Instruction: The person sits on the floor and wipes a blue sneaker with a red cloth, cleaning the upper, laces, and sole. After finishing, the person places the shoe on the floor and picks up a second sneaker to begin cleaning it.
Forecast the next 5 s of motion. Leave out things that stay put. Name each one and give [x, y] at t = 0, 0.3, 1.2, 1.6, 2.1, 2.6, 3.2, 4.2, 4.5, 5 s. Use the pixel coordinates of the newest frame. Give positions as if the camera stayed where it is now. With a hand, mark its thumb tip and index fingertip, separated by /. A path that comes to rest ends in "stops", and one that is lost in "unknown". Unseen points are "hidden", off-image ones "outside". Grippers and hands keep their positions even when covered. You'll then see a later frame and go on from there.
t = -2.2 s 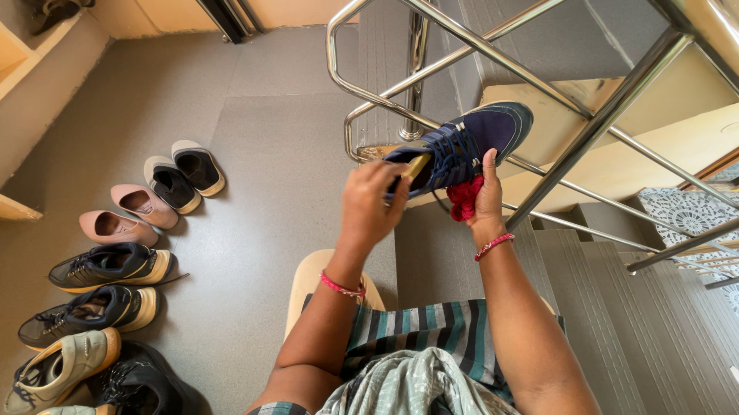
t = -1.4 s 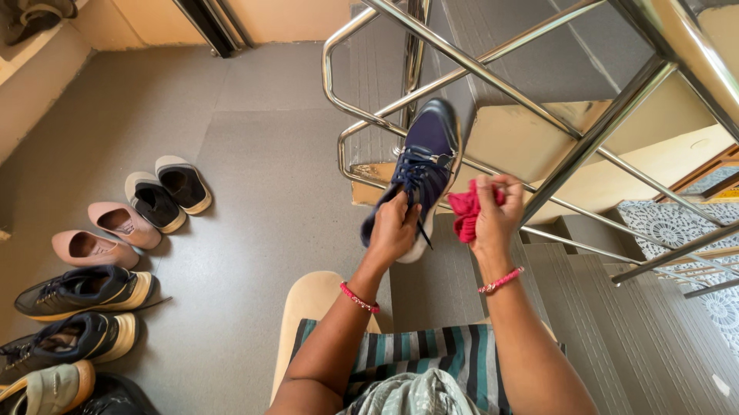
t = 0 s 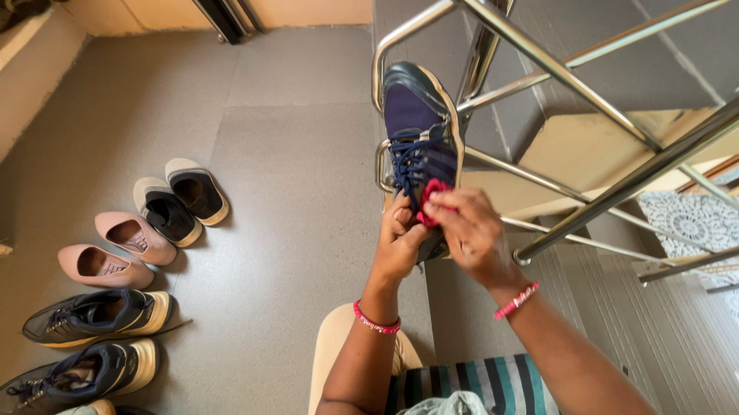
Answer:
navy blue sneaker: [421, 148] [415, 149] [420, 149] [417, 151] [407, 148] [392, 149] [375, 155] [400, 153] [405, 153] [401, 158]
red cloth: [433, 201] [426, 204] [431, 192] [426, 205] [437, 205] [431, 208] [422, 215] [431, 222] [436, 220] [463, 204]
left hand: [427, 228]/[431, 193] [426, 236]/[427, 185] [413, 249]/[427, 182] [407, 248]/[425, 182] [400, 241]/[418, 178] [387, 239]/[399, 171] [369, 236]/[378, 166] [384, 242]/[407, 170] [387, 241]/[412, 169] [395, 245]/[410, 172]
right hand: [437, 216]/[426, 202] [431, 222]/[417, 206] [444, 208]/[432, 193] [438, 220]/[427, 208] [448, 221]/[437, 210] [447, 229]/[433, 215] [436, 239]/[426, 225] [441, 237]/[433, 219] [449, 232]/[442, 214] [458, 217]/[453, 198]

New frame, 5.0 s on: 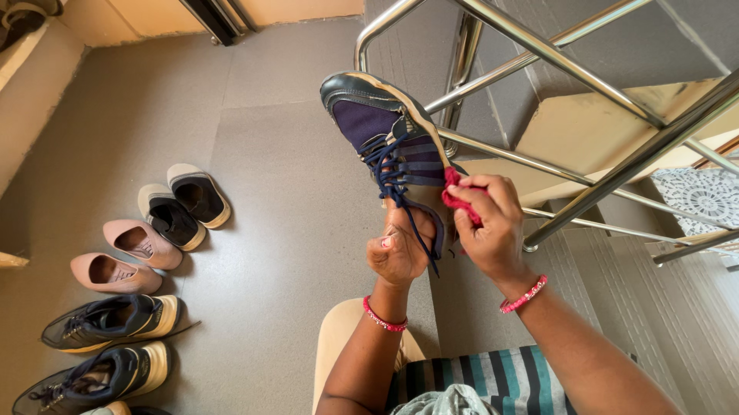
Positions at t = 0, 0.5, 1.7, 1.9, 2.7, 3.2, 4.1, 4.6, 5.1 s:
navy blue sneaker: [393, 152] [407, 152] [414, 152] [411, 149] [409, 150] [409, 152] [431, 153] [436, 152] [454, 154]
red cloth: [458, 196] [440, 206] [459, 194] [448, 191] [448, 190] [458, 199] [464, 176] [472, 176] [499, 179]
left hand: [390, 240]/[404, 166] [403, 241]/[416, 169] [398, 233]/[427, 177] [399, 233]/[427, 176] [387, 222]/[420, 171] [384, 222]/[420, 174] [392, 219]/[436, 176] [389, 214]/[441, 177] [409, 218]/[450, 189]
right hand: [453, 210]/[447, 190] [446, 218]/[437, 200] [461, 203]/[450, 186] [458, 206]/[446, 184] [458, 207]/[443, 188] [462, 196]/[450, 177] [465, 184]/[455, 167] [477, 175]/[464, 159] [499, 167]/[491, 153]

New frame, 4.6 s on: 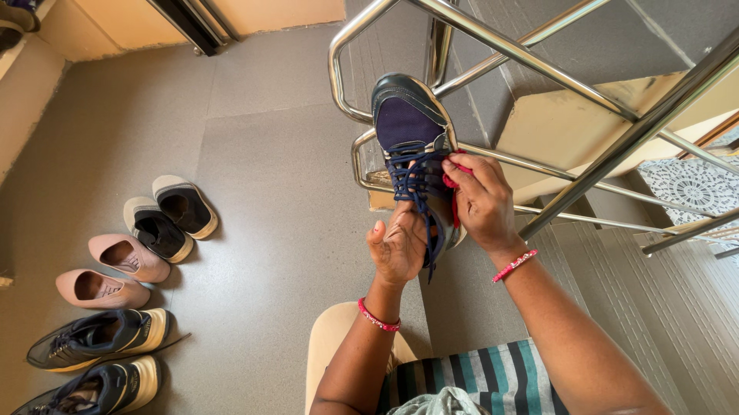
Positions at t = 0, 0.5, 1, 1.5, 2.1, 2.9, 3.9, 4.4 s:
navy blue sneaker: [417, 154] [436, 156] [444, 163] [446, 166] [443, 164] [434, 168] [439, 173] [437, 177]
red cloth: [454, 178] [480, 178] [481, 175] [500, 170] [492, 152] [480, 158] [499, 150] [496, 152]
left hand: [373, 219]/[424, 179] [394, 222]/[434, 191] [402, 229]/[444, 192] [408, 235]/[447, 197] [416, 231]/[448, 190] [455, 216]/[457, 199] [462, 221]/[456, 224] [462, 222]/[451, 232]
right hand: [458, 176]/[444, 161] [480, 167]/[470, 153] [482, 170]/[483, 154] [491, 163]/[499, 148] [492, 171]/[489, 141] [483, 172]/[479, 156] [493, 160]/[486, 150] [483, 166]/[477, 157]

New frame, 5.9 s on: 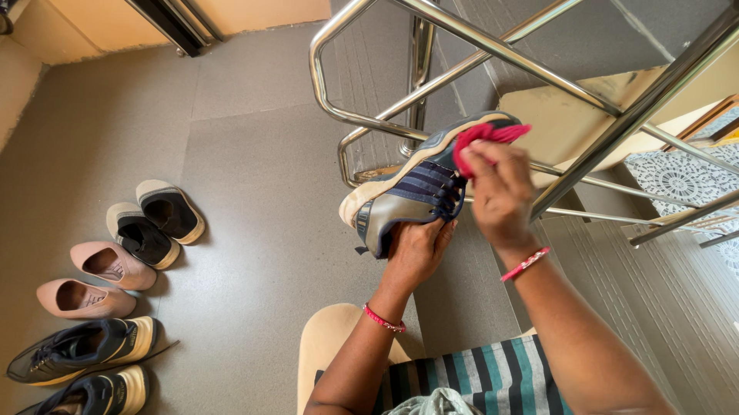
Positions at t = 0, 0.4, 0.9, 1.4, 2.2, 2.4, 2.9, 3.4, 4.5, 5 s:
navy blue sneaker: [423, 184] [421, 185] [424, 183] [430, 188] [439, 183] [439, 184] [440, 179] [436, 173] [401, 155] [403, 163]
red cloth: [483, 142] [463, 147] [453, 150] [484, 137] [516, 147] [518, 145] [521, 149] [489, 168] [419, 198] [414, 203]
left hand: [455, 224]/[448, 225] [455, 223]/[451, 222] [458, 224]/[454, 222] [462, 227]/[456, 229] [465, 226]/[454, 237] [464, 225]/[455, 237] [459, 221]/[455, 230] [442, 216]/[451, 204] [383, 203]/[396, 177] [349, 211]/[396, 182]
right hand: [479, 166]/[466, 149] [459, 176]/[447, 164] [465, 177]/[450, 160] [487, 158]/[474, 141] [534, 150]/[523, 132] [538, 149]/[531, 131] [531, 143]/[537, 134] [496, 159]/[496, 151] [415, 226]/[418, 200] [413, 212]/[408, 189]

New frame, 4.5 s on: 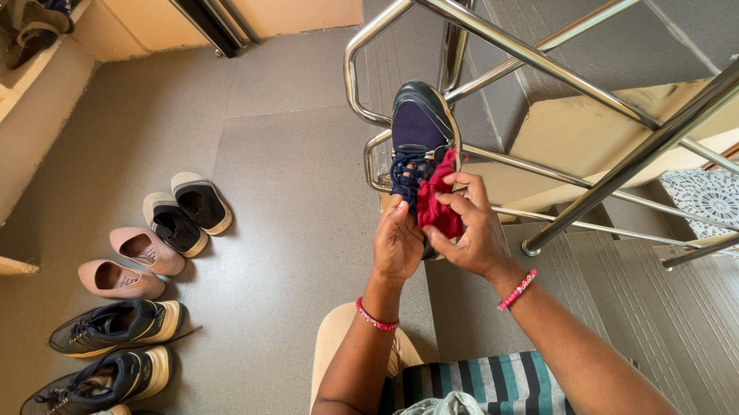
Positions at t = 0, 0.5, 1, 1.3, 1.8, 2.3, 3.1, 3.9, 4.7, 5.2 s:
navy blue sneaker: [423, 156] [424, 164] [420, 163] [422, 164] [425, 153] [412, 149] [420, 160] [417, 155] [235, 165] [155, 256]
red cloth: [439, 198] [433, 202] [430, 237] [424, 213] [424, 211] [435, 190] [449, 186] [445, 182] [327, 174] [236, 203]
left hand: [402, 202]/[416, 177] [369, 207]/[416, 182] [349, 212]/[406, 175] [354, 216]/[412, 178] [350, 217]/[404, 181] [346, 225]/[403, 176] [354, 223]/[412, 178] [348, 220]/[408, 176] [147, 246]/[203, 172] [135, 274]/[178, 244]
right hand: [433, 225]/[437, 201] [432, 212]/[428, 189] [440, 238]/[419, 228] [432, 224]/[414, 207] [433, 219]/[414, 203] [439, 209]/[421, 193] [451, 199]/[436, 187] [451, 203]/[437, 189] [313, 199]/[301, 164] [222, 210]/[221, 191]

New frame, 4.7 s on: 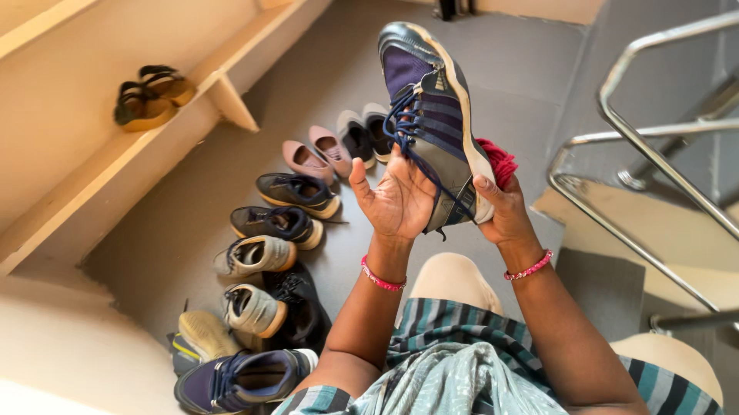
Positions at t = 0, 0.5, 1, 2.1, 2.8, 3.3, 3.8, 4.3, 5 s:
navy blue sneaker: [435, 127] [341, 172] [271, 197] [335, 185] [374, 178] [346, 186] [345, 184] [340, 188] [349, 191]
red cloth: [497, 163] [415, 157] [333, 193] [401, 181] [425, 187] [427, 185] [401, 187] [406, 172] [433, 180]
left hand: [356, 160]/[413, 123] [322, 178]/[356, 170] [271, 245]/[314, 189] [319, 240]/[383, 188] [346, 229]/[413, 182] [330, 243]/[390, 188] [322, 241]/[377, 187] [313, 247]/[380, 196] [275, 241]/[342, 177]
right hand: [479, 178]/[474, 147] [406, 157]/[406, 144] [328, 195]/[325, 173] [406, 198]/[393, 179] [432, 213]/[418, 190] [428, 199]/[415, 176] [415, 208]/[399, 185] [420, 187]/[403, 176] [441, 188]/[419, 181]

